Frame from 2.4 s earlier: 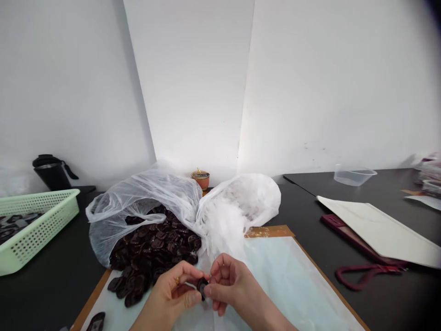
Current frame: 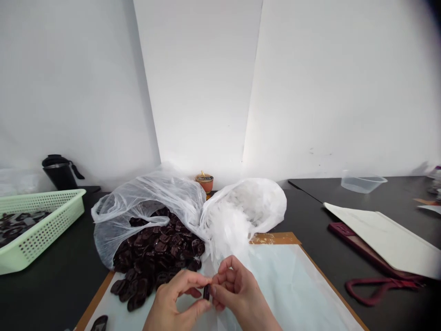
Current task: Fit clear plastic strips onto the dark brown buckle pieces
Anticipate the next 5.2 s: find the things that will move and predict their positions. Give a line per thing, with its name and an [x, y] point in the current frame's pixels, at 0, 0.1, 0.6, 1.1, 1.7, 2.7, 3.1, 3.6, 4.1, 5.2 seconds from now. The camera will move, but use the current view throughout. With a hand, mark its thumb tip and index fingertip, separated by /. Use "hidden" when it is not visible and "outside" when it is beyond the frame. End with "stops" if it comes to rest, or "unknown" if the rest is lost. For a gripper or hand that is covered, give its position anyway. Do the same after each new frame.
dark brown buckle piece: [207, 292] [206, 292] [206, 294] [206, 294] [203, 283] [207, 290] [208, 288] [201, 286] [204, 289] [198, 286]
clear plastic strip: [209, 287] [209, 287] [209, 290] [209, 290] [206, 285] [210, 288] [212, 281] [195, 312] [200, 285] [201, 285]
left hand: [204, 303]/[211, 285] [204, 302]/[211, 284] [206, 304]/[212, 288] [204, 302]/[211, 287] [205, 290]/[201, 277] [208, 297]/[205, 283] [205, 292]/[203, 279] [203, 284]/[202, 279] [196, 286]/[204, 284] [193, 276]/[198, 279]
right hand: [208, 284]/[222, 277] [209, 285]/[221, 278] [208, 283]/[218, 280] [206, 283]/[219, 284] [210, 290]/[206, 291] [220, 289]/[211, 303] [218, 287]/[214, 288] [206, 288]/[203, 290] [207, 290]/[203, 291] [210, 292]/[199, 292]

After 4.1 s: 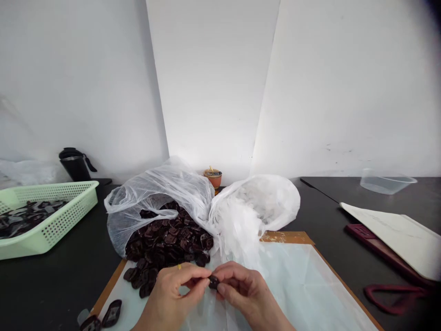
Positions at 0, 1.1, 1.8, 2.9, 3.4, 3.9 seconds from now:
clear plastic strip: [210, 279] [211, 279] [216, 275] [217, 280] [217, 283] [210, 288]
left hand: [206, 279]/[213, 278] [203, 270]/[208, 272] [214, 278]/[215, 266] [216, 285]/[218, 272] [217, 292]/[218, 276] [216, 289]/[211, 266]
right hand: [218, 284]/[213, 284] [221, 286]/[209, 285] [224, 280]/[218, 283] [226, 286]/[214, 293] [218, 287]/[214, 291] [220, 297]/[214, 298]

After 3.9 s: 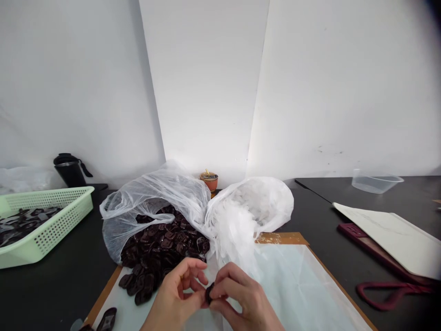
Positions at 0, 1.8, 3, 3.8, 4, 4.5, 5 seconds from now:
dark brown buckle piece: hidden [176, 277] [192, 277] [195, 278] [190, 276] [192, 275] [194, 271]
clear plastic strip: hidden hidden [219, 283] [214, 284] [217, 293] [218, 275] [218, 277]
left hand: [212, 292]/[207, 269] [177, 287]/[190, 275] [190, 275]/[196, 264] [193, 274]/[188, 278] [191, 276]/[181, 280] [190, 274]/[189, 271] [191, 272]/[188, 268]
right hand: [215, 300]/[210, 301] [244, 278]/[227, 271] [221, 284]/[218, 279] [218, 282]/[211, 277] [216, 286]/[213, 270] [222, 273]/[222, 279] [227, 284]/[224, 293]

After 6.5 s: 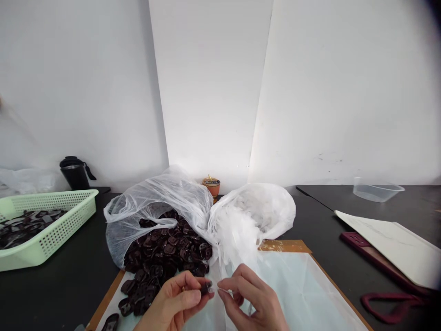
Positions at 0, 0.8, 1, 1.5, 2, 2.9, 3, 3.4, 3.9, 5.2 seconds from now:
dark brown buckle piece: [205, 288] [208, 291] [208, 292] [209, 291] [210, 293] [211, 297] [211, 299] [211, 304] [206, 292] [208, 286]
clear plastic strip: [218, 289] [215, 293] [216, 293] [216, 292] [218, 292] [217, 297] [217, 300] [216, 304] [215, 294] [216, 290]
left hand: [204, 291]/[196, 290] [208, 294]/[199, 294] [207, 295]/[198, 296] [207, 290]/[198, 293] [209, 295]/[199, 296] [210, 297]/[206, 301] [211, 299]/[206, 303] [212, 299]/[205, 305] [204, 285]/[201, 293] [207, 287]/[202, 291]
right hand: [225, 290]/[218, 292] [224, 295]/[218, 303] [225, 294]/[219, 303] [229, 279]/[223, 273] [213, 295]/[211, 289] [223, 302]/[215, 302] [224, 305]/[216, 304] [220, 308]/[217, 312] [225, 301]/[217, 305] [224, 292]/[220, 306]

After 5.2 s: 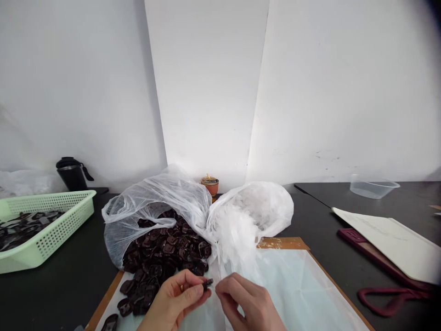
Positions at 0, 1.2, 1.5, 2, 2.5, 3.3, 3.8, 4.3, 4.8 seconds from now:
dark brown buckle piece: [207, 284] [208, 289] [210, 295] [210, 300] [208, 306] [209, 300] [212, 314] [209, 297] [216, 307]
clear plastic strip: [215, 288] [215, 290] [216, 296] [217, 300] [210, 296] [211, 299] [215, 301] [213, 295] [219, 305]
left hand: [206, 285]/[201, 289] [206, 299]/[200, 290] [205, 304]/[207, 296] [207, 313]/[211, 300] [200, 320]/[207, 289] [207, 297]/[209, 287] [212, 312]/[214, 302] [209, 302]/[208, 287] [218, 315]/[217, 296]
right hand: [223, 290]/[219, 303] [217, 285]/[217, 291] [215, 291]/[223, 290] [214, 300]/[223, 294] [213, 298]/[212, 293] [215, 306]/[215, 312] [221, 278]/[221, 294] [216, 294]/[216, 296] [223, 311]/[222, 290]

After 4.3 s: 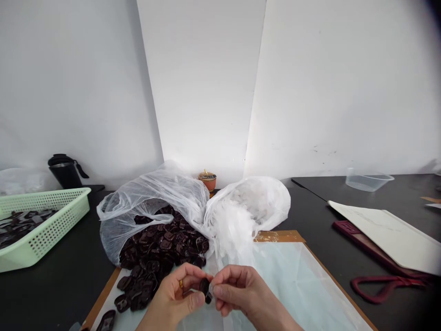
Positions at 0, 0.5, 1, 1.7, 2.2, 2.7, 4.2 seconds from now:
dark brown buckle piece: [206, 291] [213, 301] [214, 300] [213, 298] [212, 301] [205, 294] [212, 301]
clear plastic strip: [210, 289] [216, 298] [218, 292] [215, 292] [214, 294] [210, 292] [198, 291]
left hand: [206, 296]/[206, 281] [215, 308]/[214, 290] [215, 310]/[216, 293] [213, 311]/[214, 294] [212, 296]/[213, 287] [204, 290]/[198, 271] [212, 298]/[209, 291]
right hand: [212, 288]/[213, 289] [220, 304]/[219, 284] [223, 301]/[219, 282] [219, 299]/[218, 282] [218, 300]/[218, 281] [210, 315]/[207, 283] [213, 307]/[207, 298]

